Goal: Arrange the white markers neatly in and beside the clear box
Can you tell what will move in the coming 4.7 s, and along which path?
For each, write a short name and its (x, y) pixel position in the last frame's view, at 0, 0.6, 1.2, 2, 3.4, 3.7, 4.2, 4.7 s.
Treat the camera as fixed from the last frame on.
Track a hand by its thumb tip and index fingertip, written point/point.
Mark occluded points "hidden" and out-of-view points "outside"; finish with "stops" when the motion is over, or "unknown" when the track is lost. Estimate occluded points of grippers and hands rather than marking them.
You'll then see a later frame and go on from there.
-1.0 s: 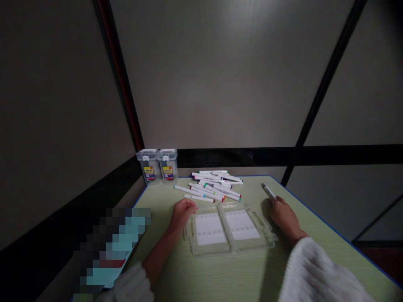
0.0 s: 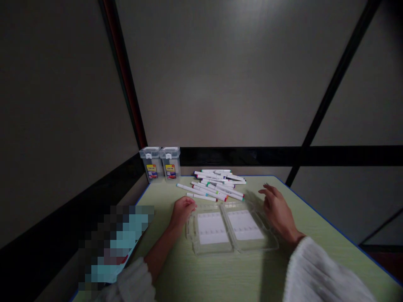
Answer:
white marker with dark red cap: (202, 197) (202, 197) (202, 197) (203, 200) (205, 207) (207, 211) (207, 215) (208, 217)
left hand: (197, 205)/(195, 204) (192, 203)/(191, 203) (187, 202)/(190, 194) (189, 204)/(195, 202) (192, 192)/(188, 195) (196, 194)/(192, 197) (199, 195)/(197, 198) (200, 195)/(195, 200)
right hand: (268, 200)/(258, 192) (256, 223)/(241, 218) (250, 218)/(239, 217) (236, 228)/(226, 229) (229, 234)/(217, 223) (224, 242)/(215, 234) (224, 242)/(214, 235) (224, 245)/(212, 237)

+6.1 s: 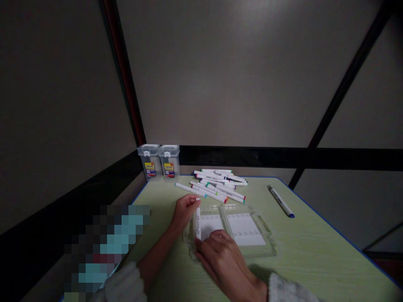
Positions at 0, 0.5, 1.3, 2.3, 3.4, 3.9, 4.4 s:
white marker with dark red cap: (198, 224) (198, 229) (198, 230) (196, 232) stops
left hand: (201, 201)/(200, 199) (197, 206)/(198, 206) (196, 210)/(198, 209) (196, 209)/(195, 209) (197, 212)/(194, 211) (198, 214)/(194, 211) (198, 213)/(197, 209)
right hand: (197, 251)/(195, 249) (200, 253)/(198, 259) (202, 256)/(199, 262) (206, 266)/(196, 244) (203, 269)/(194, 248) (203, 269)/(193, 254) (202, 269)/(193, 252)

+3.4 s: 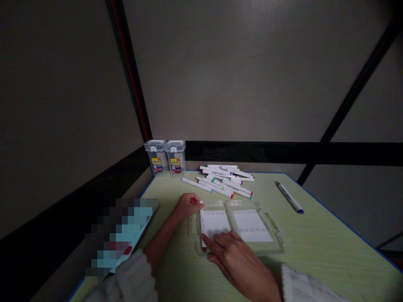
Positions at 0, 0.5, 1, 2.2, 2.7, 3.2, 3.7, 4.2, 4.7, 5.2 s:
white marker with dark red cap: (203, 226) (203, 227) (203, 227) (204, 226) (213, 225) (226, 223) (225, 223) (222, 226) stops
white marker with light blue cap: (198, 185) (198, 185) (198, 185) (198, 185) (198, 185) (198, 185) (198, 185) (194, 182) (195, 194) (195, 195)
open clear plastic marker box: (234, 226) (234, 226) (234, 226) (234, 226) (243, 229) (252, 225) (248, 224) stops
left hand: (203, 206)/(201, 205) (204, 208)/(201, 205) (204, 207)/(203, 203) (203, 207)/(203, 202) (210, 207)/(211, 201) (214, 213)/(216, 201) (209, 205)/(211, 195) (205, 199)/(207, 186) (204, 200)/(210, 191) (187, 199)/(192, 198)
right hand: (210, 259)/(201, 240) (210, 259)/(201, 245) (210, 259)/(200, 243) (210, 258)/(200, 243) (219, 260)/(209, 241) (234, 262)/(223, 242) (230, 256)/(219, 240) stops

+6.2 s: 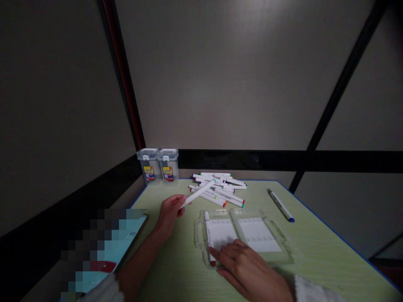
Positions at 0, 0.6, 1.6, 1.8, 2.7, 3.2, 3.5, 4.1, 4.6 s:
white marker with light blue cap: (198, 193) (215, 213) (219, 228) (217, 228) (213, 238) stops
left hand: (187, 197)/(189, 200) (199, 207)/(200, 213) (207, 219)/(204, 208) (206, 217)/(203, 206) (207, 219)/(206, 205) (207, 219)/(208, 207) (207, 220)/(207, 208) (201, 219)/(208, 206) (199, 221)/(211, 211)
right hand: (220, 272)/(208, 255) (242, 243)/(229, 236) (236, 247)/(227, 241) (235, 253)/(223, 247) (223, 280)/(211, 268) (221, 279)/(210, 268) (221, 281)/(210, 271) (220, 274)/(208, 251) (220, 276)/(209, 251)

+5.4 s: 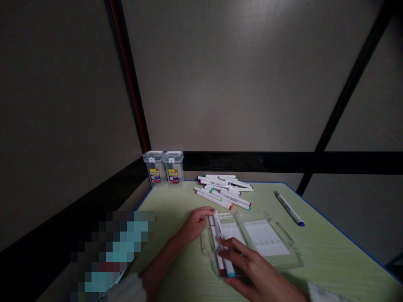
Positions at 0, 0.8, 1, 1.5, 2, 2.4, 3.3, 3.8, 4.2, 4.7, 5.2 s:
white marker with light blue cap: (222, 241) (225, 235) (233, 225) (255, 210) (270, 206) (274, 204) (279, 201) (283, 203) (290, 203) hidden hidden
right hand: (230, 280)/(218, 257) (232, 274)/(221, 268) (237, 261)/(226, 252) (250, 231)/(242, 226) (264, 219)/(258, 219) (273, 219)/(264, 218) (272, 216)/(274, 213) (278, 214)/(278, 218) (282, 213)/(285, 220) unknown

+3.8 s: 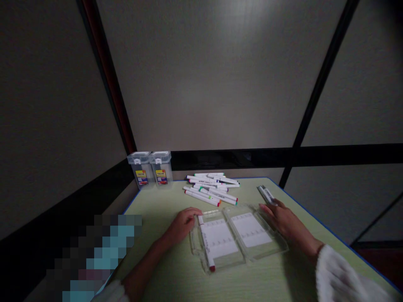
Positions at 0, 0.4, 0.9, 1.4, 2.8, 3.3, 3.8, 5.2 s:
white marker with light blue cap: (266, 197) (272, 196) hidden hidden (281, 206) stops
white marker with red ends: (202, 198) (202, 198) (202, 198) (202, 198) (198, 200) (197, 202) (199, 205) (206, 222)
left hand: (193, 220)/(203, 216) (195, 218)/(203, 216) (197, 218)/(203, 217) (197, 219)/(203, 217) (192, 216)/(196, 207) (183, 206)/(180, 198) (184, 204)/(180, 199) (196, 206)/(188, 194)

